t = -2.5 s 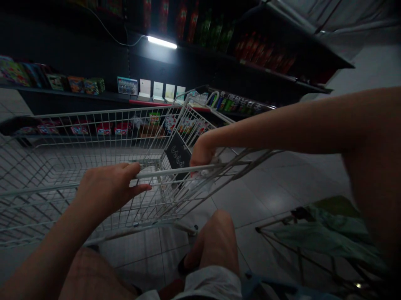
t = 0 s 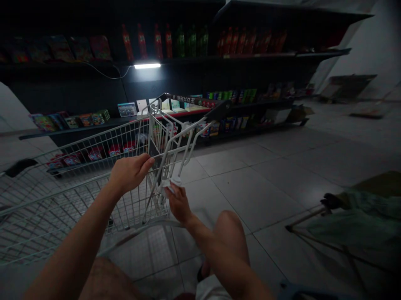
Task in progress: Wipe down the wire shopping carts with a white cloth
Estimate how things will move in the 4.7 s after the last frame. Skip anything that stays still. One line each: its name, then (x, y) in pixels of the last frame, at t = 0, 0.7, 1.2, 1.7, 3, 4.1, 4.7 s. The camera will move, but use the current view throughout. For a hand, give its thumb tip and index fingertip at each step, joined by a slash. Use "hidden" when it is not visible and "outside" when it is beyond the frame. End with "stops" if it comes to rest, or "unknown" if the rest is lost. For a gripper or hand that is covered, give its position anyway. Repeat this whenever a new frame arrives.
wire shopping cart: (103, 179) (101, 183) (103, 181) (104, 180) (99, 181) (83, 178) (81, 183)
white cloth: (170, 184) (164, 199) (203, 116) (220, 114) (189, 156) (151, 178) (128, 202)
left hand: (154, 160)/(147, 167) (157, 165)/(146, 169) (158, 169)/(146, 170) (158, 172)/(145, 171) (133, 170)/(123, 168) (119, 164)/(120, 172) (74, 174)/(96, 179)
right hand: (171, 196)/(164, 189) (160, 209)/(153, 203) (204, 134)/(203, 111) (224, 127)/(220, 110) (194, 164)/(187, 152) (151, 177)/(142, 170) (128, 203)/(120, 193)

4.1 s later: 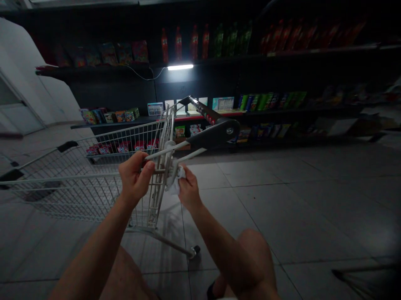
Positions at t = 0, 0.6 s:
white cloth: (175, 179) (150, 198)
left hand: (151, 163)/(150, 169) (113, 166)/(129, 173)
right hand: (176, 179)/(169, 169) (150, 199)/(144, 188)

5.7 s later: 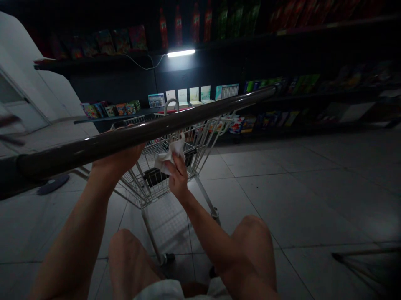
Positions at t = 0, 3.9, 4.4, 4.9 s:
wire shopping cart: (160, 158) hidden hidden (151, 153)
white cloth: (170, 157) hidden (211, 124) (206, 122)

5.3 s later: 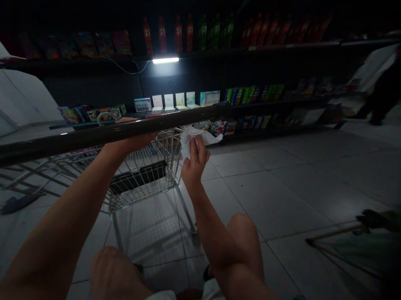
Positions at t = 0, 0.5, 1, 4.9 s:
white cloth: (195, 139) (185, 175) (178, 154) (177, 101)
right hand: (187, 157)/(186, 138) (179, 178)/(175, 171) (172, 165)/(173, 150) (174, 136)/(148, 113)

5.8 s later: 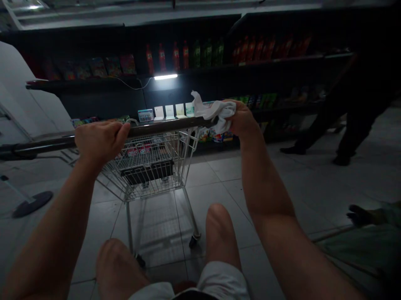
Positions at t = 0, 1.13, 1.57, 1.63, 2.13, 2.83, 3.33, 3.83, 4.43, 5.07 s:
wire shopping cart: (147, 163) (142, 166) (142, 164) (142, 164) (145, 161) (150, 158) (152, 156) (156, 156) (154, 155) (154, 160)
white cloth: (214, 112) (161, 144) (138, 161) (137, 162) (153, 166) (149, 188) (136, 177) (163, 192) (150, 187) (145, 175)
left hand: (129, 126)/(121, 136) (104, 142)/(106, 153) (74, 150)/(87, 150) (71, 151)/(85, 150) (59, 148)/(77, 148) (45, 138)/(58, 142) (144, 145)/(137, 142) (142, 152)/(135, 154) (133, 151)/(128, 156) (123, 155)/(117, 162)
right hand: (214, 111)/(213, 109) (164, 154)/(151, 142) (145, 175)/(131, 169) (146, 173)/(130, 168) (150, 180)/(141, 172) (149, 193)/(142, 191) (142, 184)/(133, 180) (161, 199)/(156, 194) (152, 193)/(145, 191) (147, 184)/(139, 181)

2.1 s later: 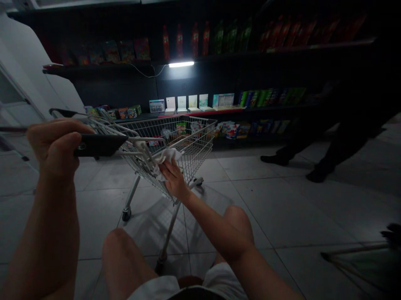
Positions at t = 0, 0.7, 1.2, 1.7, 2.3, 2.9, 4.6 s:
wire shopping cart: (164, 156) (166, 152) (169, 150) (171, 150) (169, 148) (169, 154) (151, 165)
white cloth: (168, 160) (160, 181) (148, 169) (173, 187) (160, 181) (157, 169) (145, 168)
left hand: (75, 135)/(93, 136) (60, 123)/(73, 128) (162, 137)/(153, 133) (157, 144)/(148, 146) (148, 143)/(141, 147) (137, 147)/(131, 153) (120, 164)/(110, 165)
right hand: (164, 175)/(155, 166) (160, 186)/(153, 184) (154, 177)/(145, 172) (171, 193)/(166, 188) (163, 187)/(156, 184) (159, 177)/(151, 174) (144, 160)/(142, 159)

